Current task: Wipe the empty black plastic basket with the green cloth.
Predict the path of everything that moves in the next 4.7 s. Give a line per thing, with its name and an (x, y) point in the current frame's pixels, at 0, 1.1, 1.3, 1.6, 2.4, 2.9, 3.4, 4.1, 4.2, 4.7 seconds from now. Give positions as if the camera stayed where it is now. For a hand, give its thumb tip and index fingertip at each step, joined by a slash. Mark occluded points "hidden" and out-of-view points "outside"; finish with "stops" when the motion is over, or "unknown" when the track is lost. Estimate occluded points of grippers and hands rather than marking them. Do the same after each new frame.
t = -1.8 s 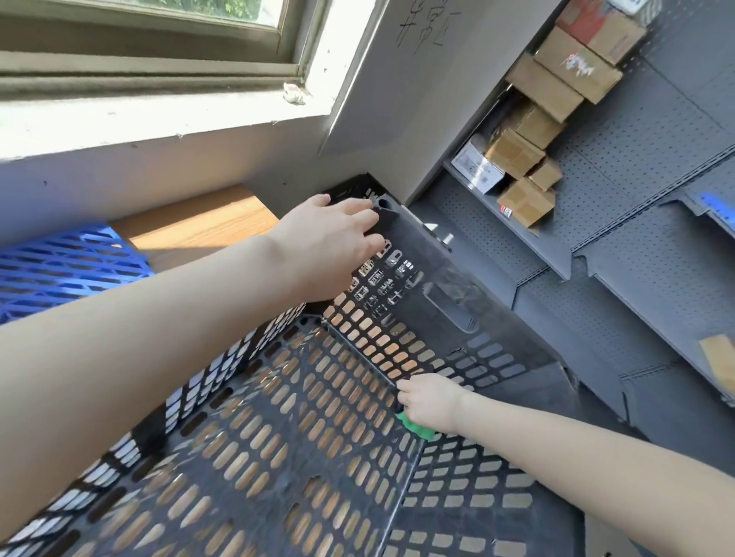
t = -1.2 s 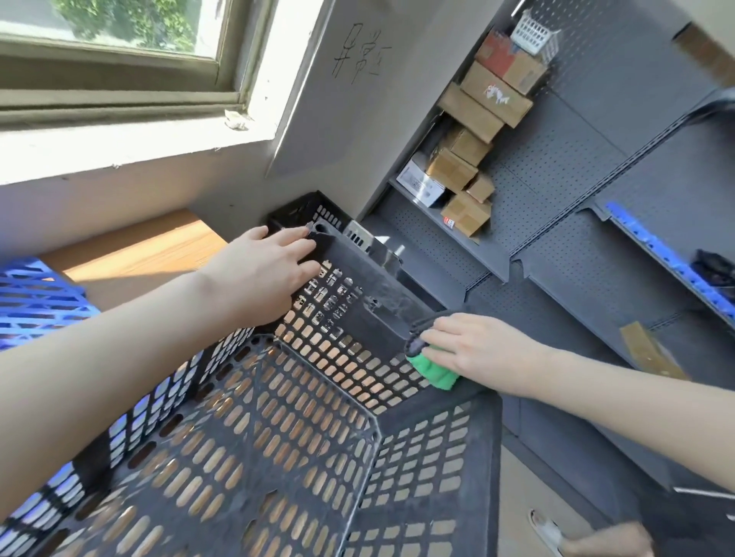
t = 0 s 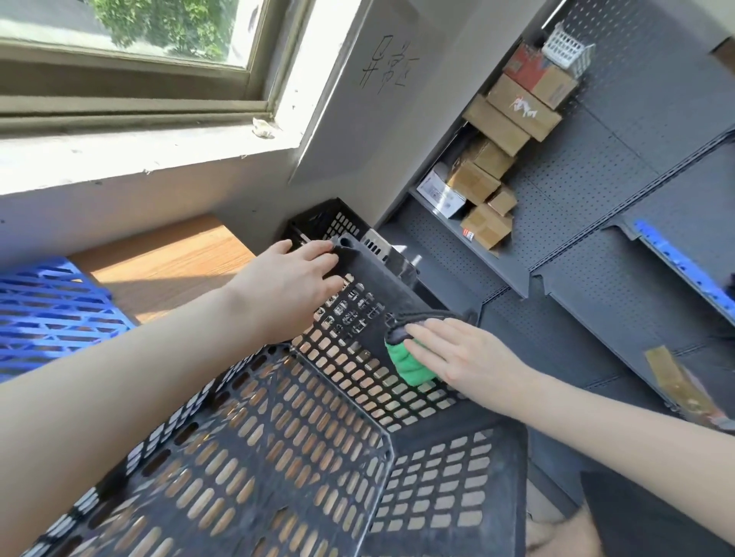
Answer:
green cloth: (411, 355) (367, 309) (333, 337) (321, 391) (293, 354) (393, 455) (316, 327) (363, 389) (337, 343) (401, 422)
left hand: (318, 301)/(345, 272) (319, 297)/(342, 271) (317, 296)/(341, 270) (318, 296)/(344, 270) (314, 301)/(336, 271) (316, 298)/(341, 272) (308, 300)/(327, 281) (315, 298)/(338, 272) (313, 298)/(331, 276) (317, 298)/(342, 273)
right hand: (434, 351)/(414, 337) (393, 303)/(374, 287) (360, 346)/(339, 330) (341, 403)/(328, 391) (317, 357)/(307, 343) (398, 435)/(394, 433) (340, 322)/(327, 313) (379, 385)/(375, 385) (356, 334)/(347, 333) (424, 427)/(414, 424)

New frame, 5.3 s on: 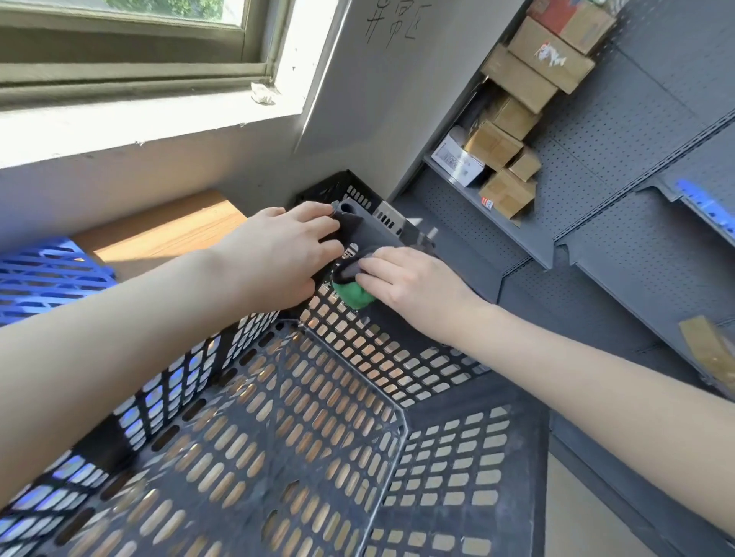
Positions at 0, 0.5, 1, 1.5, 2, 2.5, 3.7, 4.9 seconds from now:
green cloth: (353, 286) (429, 356) (366, 277) (460, 388) (399, 423) (385, 398) (402, 395) (347, 259)
left hand: (306, 274)/(326, 251) (313, 272)/(336, 245) (305, 274)/(324, 249) (320, 273)/(342, 247) (318, 270)/(337, 248) (318, 269)/(343, 238) (311, 270)/(336, 239) (300, 277)/(324, 250)
right hand: (375, 275)/(366, 275) (452, 344)/(436, 344) (389, 262)/(379, 262) (485, 391)/(473, 388) (435, 418)/(434, 414) (396, 387)/(395, 383) (440, 408)/(435, 402) (365, 238)/(360, 245)

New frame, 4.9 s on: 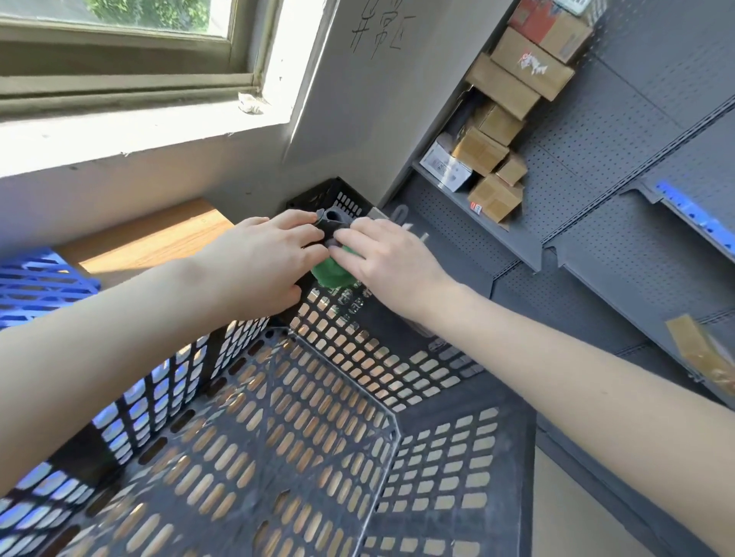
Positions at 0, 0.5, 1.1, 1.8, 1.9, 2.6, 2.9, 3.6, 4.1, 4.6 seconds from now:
green cloth: (333, 266) (439, 370) (361, 290) (476, 383) (466, 386) (429, 359) (417, 379) outside outside outside
left hand: (286, 285)/(310, 258) (307, 282)/(332, 249) (297, 283)/(316, 254) (278, 294)/(300, 266) (275, 294)/(298, 266) (316, 323)/(311, 291) (284, 469)/(264, 408) outside outside unknown
right hand: (350, 246)/(346, 252) (459, 357)/(448, 355) (383, 273)/(375, 273) (494, 371)/(481, 370) (480, 374)/(472, 376) (462, 358)/(434, 336) (451, 355)/(419, 345) (208, 494)/outside outside outside

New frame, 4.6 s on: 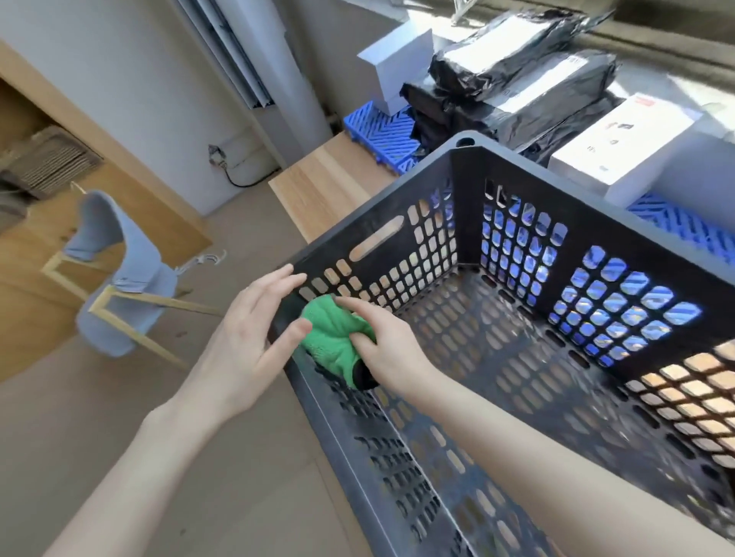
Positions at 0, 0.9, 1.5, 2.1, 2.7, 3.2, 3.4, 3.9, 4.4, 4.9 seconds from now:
green cloth: (338, 339) (355, 372) (328, 341) (346, 364) (317, 345) (360, 372) (339, 353) (312, 339) (338, 395) (356, 428)
left hand: (306, 317)/(307, 273) (336, 320)/(318, 273) (340, 326)/(322, 271) (344, 284)/(357, 229) (346, 271)/(362, 234) (341, 266)/(358, 234) (336, 259)/(353, 234) (321, 250)/(343, 236) (326, 252)/(343, 235) (332, 257)/(344, 237)
right hand: (360, 335)/(338, 297) (358, 373)/(357, 346) (337, 350)/(332, 323) (351, 368)/(347, 345) (325, 336)/(316, 316) (369, 365)/(369, 349) (346, 354)/(341, 335) (318, 335)/(313, 314) (352, 395)/(338, 375) (361, 427)/(349, 397)

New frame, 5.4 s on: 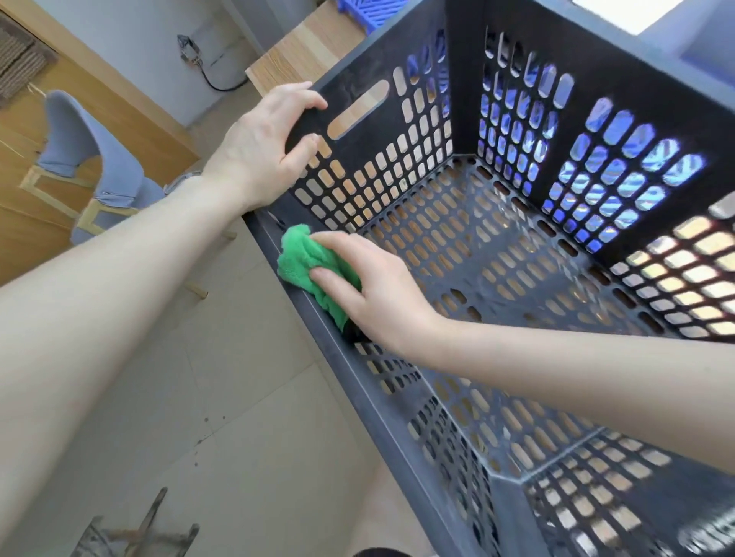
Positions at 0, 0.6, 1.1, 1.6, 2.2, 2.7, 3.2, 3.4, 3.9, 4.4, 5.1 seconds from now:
green cloth: (315, 273) (370, 358) (463, 497) (435, 448) (323, 276) (339, 267) (349, 267) (318, 245) (360, 282) (317, 251) (365, 286)
right hand: (317, 270)/(311, 241) (366, 353)/(358, 315) (453, 484)/(439, 441) (460, 480)/(442, 445) (325, 268)/(321, 244) (345, 259)/(340, 240) (354, 253)/(349, 240) (318, 239)/(316, 212) (362, 279)/(360, 263) (324, 252)/(308, 228) (370, 287)/(360, 269)

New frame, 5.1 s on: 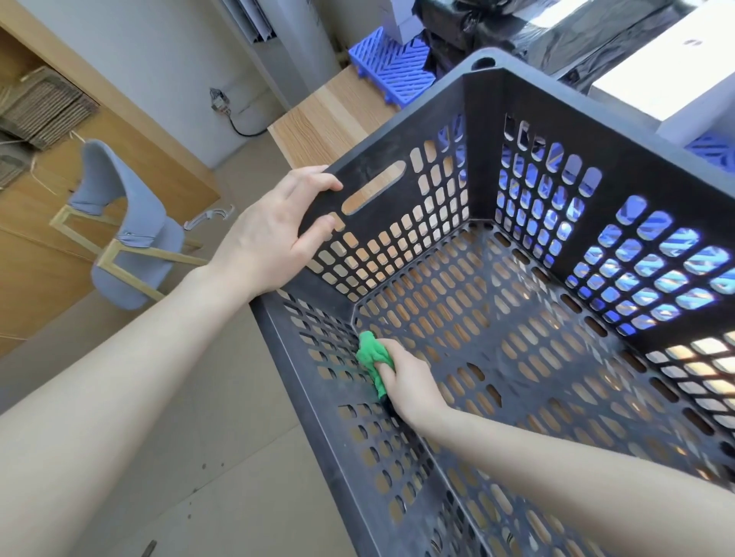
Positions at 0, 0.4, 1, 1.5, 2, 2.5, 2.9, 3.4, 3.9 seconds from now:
green cloth: (374, 359) (326, 386) (386, 373) (320, 389) (396, 393) (348, 420) (385, 415) (397, 420) (399, 465)
left hand: (331, 214)/(337, 184) (330, 217)/(337, 184) (328, 215)/(336, 182) (330, 217)/(336, 185) (329, 216)/(337, 183) (328, 217)/(336, 184) (330, 218)/(337, 184) (335, 221)/(336, 185) (377, 308)/(373, 252)
right hand: (381, 362)/(371, 340) (351, 399)/(318, 352) (392, 371)/(384, 348) (351, 405)/(313, 357) (409, 402)/(392, 372) (378, 432)/(337, 385) (396, 420)/(374, 382) (409, 422)/(387, 389) (411, 473)/(379, 427)

